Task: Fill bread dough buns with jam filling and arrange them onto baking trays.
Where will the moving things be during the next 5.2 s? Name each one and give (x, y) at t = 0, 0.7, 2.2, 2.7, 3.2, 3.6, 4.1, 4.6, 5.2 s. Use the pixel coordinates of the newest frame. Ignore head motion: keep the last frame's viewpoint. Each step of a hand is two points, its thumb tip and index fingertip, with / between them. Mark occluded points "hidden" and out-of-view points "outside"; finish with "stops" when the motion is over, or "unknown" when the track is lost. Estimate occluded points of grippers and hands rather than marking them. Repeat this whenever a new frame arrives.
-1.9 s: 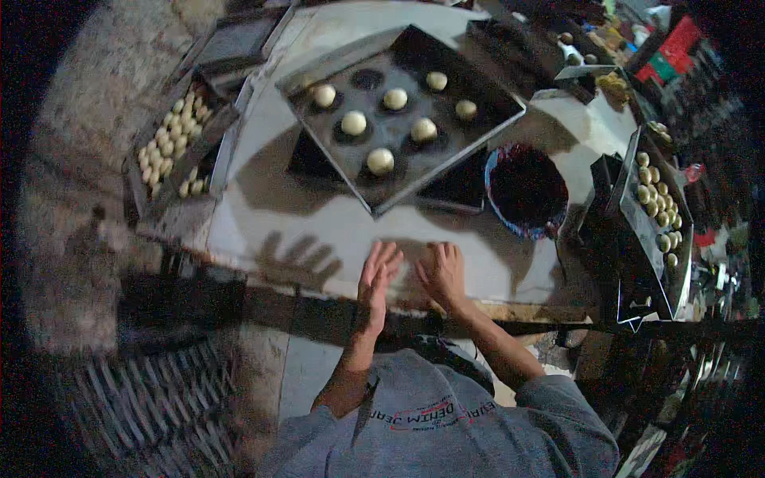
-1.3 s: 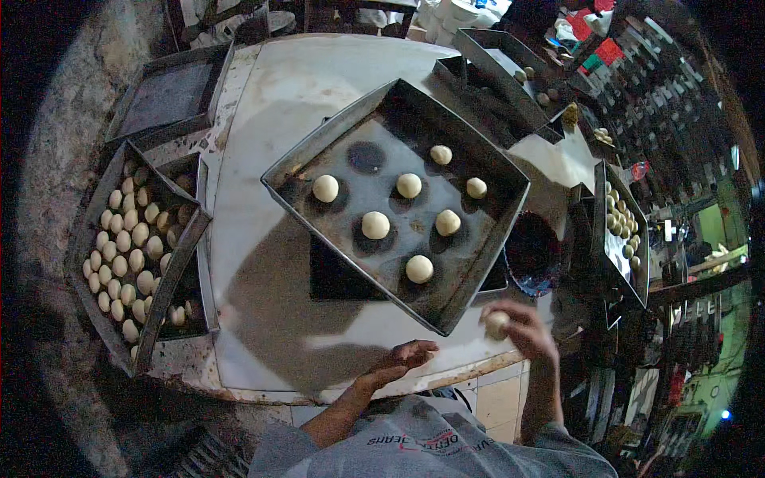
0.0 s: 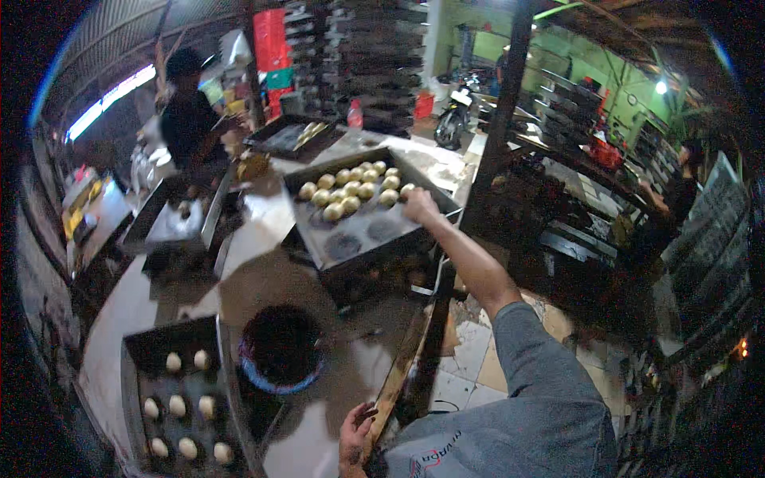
round dough bun: (408, 192) (399, 188) (396, 445) (350, 440) (325, 452) (323, 445) (321, 456) (304, 421) (285, 398)
metal spoon: (345, 339) (345, 339) (345, 339) (345, 339) (345, 339) (326, 347) (303, 356) (295, 361) (311, 364)
left hand: (371, 419)/(366, 405) (380, 370)/(372, 363) (385, 448)/(390, 440) (348, 448)/(344, 434) (313, 461)/(318, 450) (318, 459)/(315, 448) (310, 470)/(313, 458) (295, 430)/(299, 420) (260, 412)/(276, 393)
right hand: (404, 205)/(405, 194) (416, 192)/(411, 189) (382, 396)/(380, 401) (380, 358)/(373, 348) (372, 349)/(371, 337) (322, 333)/(319, 330) (313, 356)/(317, 354) (315, 345)/(312, 346) (339, 360)/(319, 354)

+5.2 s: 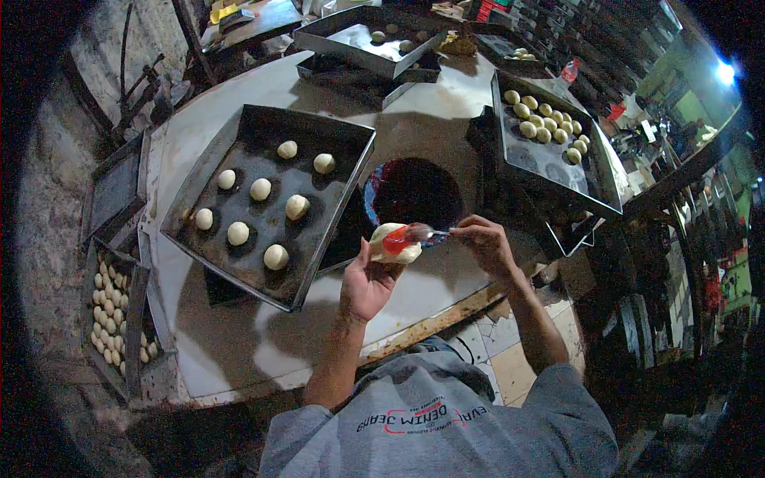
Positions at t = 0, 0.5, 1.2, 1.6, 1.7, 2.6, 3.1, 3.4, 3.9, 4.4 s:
round dough bun: (394, 244) (390, 285) (507, 370) (525, 432) (517, 442) (423, 351) (426, 319) (438, 321) (403, 325) (417, 323)
metal spoon: (436, 233) (464, 243) stops
left hand: (360, 239)/(389, 234) (376, 294)/(381, 279) (509, 373)/(511, 361) (521, 431)/(531, 417) (514, 442)/(528, 428) (418, 350)/(426, 339) (422, 321)/(424, 304) (423, 314)/(432, 306) (399, 327)/(398, 311) (406, 324)/(414, 312)
right hand: (462, 248)/(452, 229) (463, 259)/(466, 245) (501, 390)/(513, 370) (521, 442)/(531, 434) (517, 443)/(531, 431) (432, 363)/(436, 348) (440, 322)/(441, 317) (436, 325)/(443, 314) (415, 340)/(417, 330) (421, 319)/(423, 307)

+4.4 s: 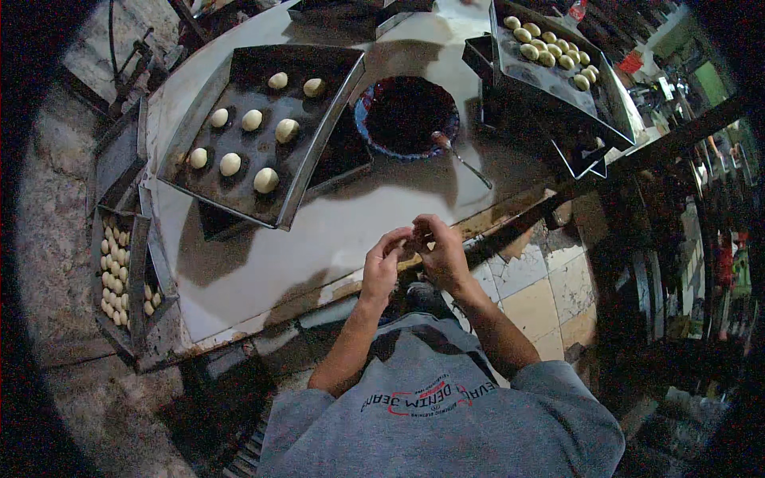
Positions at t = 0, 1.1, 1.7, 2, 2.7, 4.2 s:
round dough bun: (412, 243) (376, 199) hidden hidden (248, 80) (248, 80)
metal spoon: (461, 159) (461, 159) (461, 159) (461, 159) (461, 159) (435, 115)
left hand: (402, 246)/(409, 232) (339, 242)/(351, 230) (305, 267)/(326, 252) (317, 259)/(346, 248) (446, 234)/(456, 230) (353, 248)/(367, 248)
right hand: (417, 239)/(419, 225) (366, 185)/(361, 186) (270, 73)/(272, 67) (266, 72)/(272, 49) (502, 173)/(505, 160) (459, 124)/(459, 125)

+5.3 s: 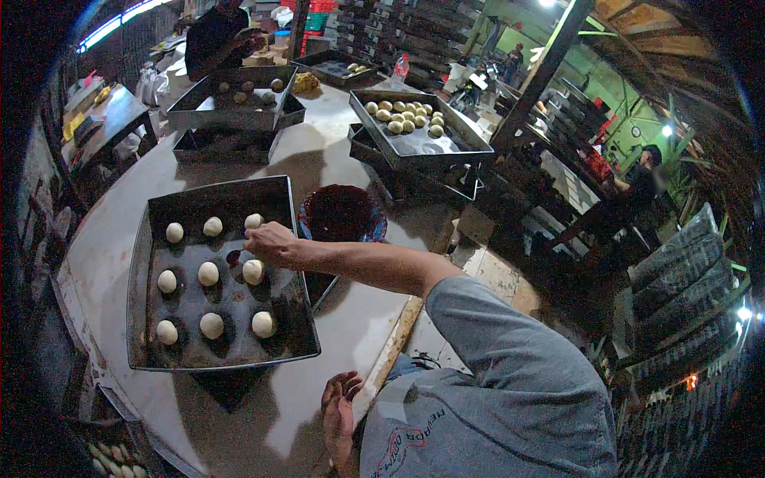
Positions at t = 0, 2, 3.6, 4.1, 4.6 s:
metal spoon: (239, 252) (382, 222) (417, 244) hidden hidden
left hand: (338, 387)/(347, 377) (385, 297)/(390, 292) (461, 298)/(459, 301) (560, 363)/(559, 366) (590, 429)/(585, 434)
right hand: (252, 249)/(251, 246) (382, 230)/(381, 230) (491, 306)/(498, 300) (493, 473)/(492, 474) (550, 463)/(548, 465)

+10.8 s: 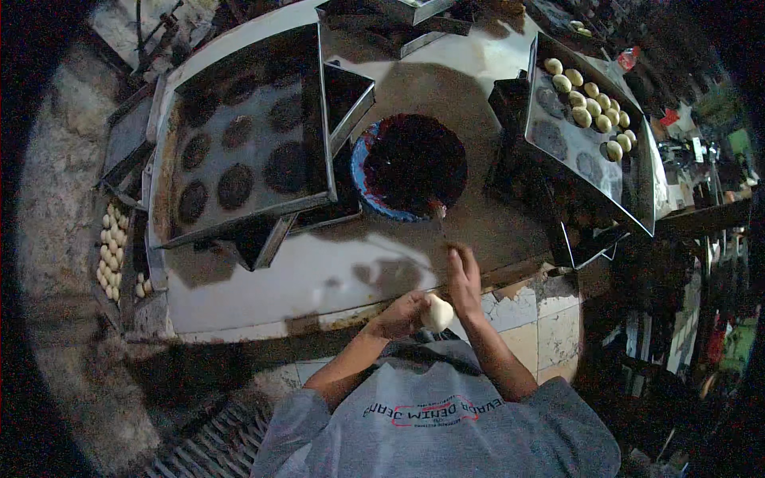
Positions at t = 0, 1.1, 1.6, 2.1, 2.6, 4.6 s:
round dough bun: (436, 313) (372, 259) (406, 236) (425, 253) (389, 272) hidden
metal spoon: (443, 233) (422, 194) (429, 226) (469, 228) stops
left hand: (431, 308)/(442, 308) (372, 262)/(376, 252) (380, 227)/(400, 222) (412, 269)/(417, 246) (380, 278)/(384, 260) (491, 198)/(492, 192)
right hand: (450, 257)/(449, 248) (433, 196)/(439, 197) (456, 230)/(448, 224) (454, 241)/(453, 232) (394, 291)/(402, 270) (373, 260)/(369, 244)

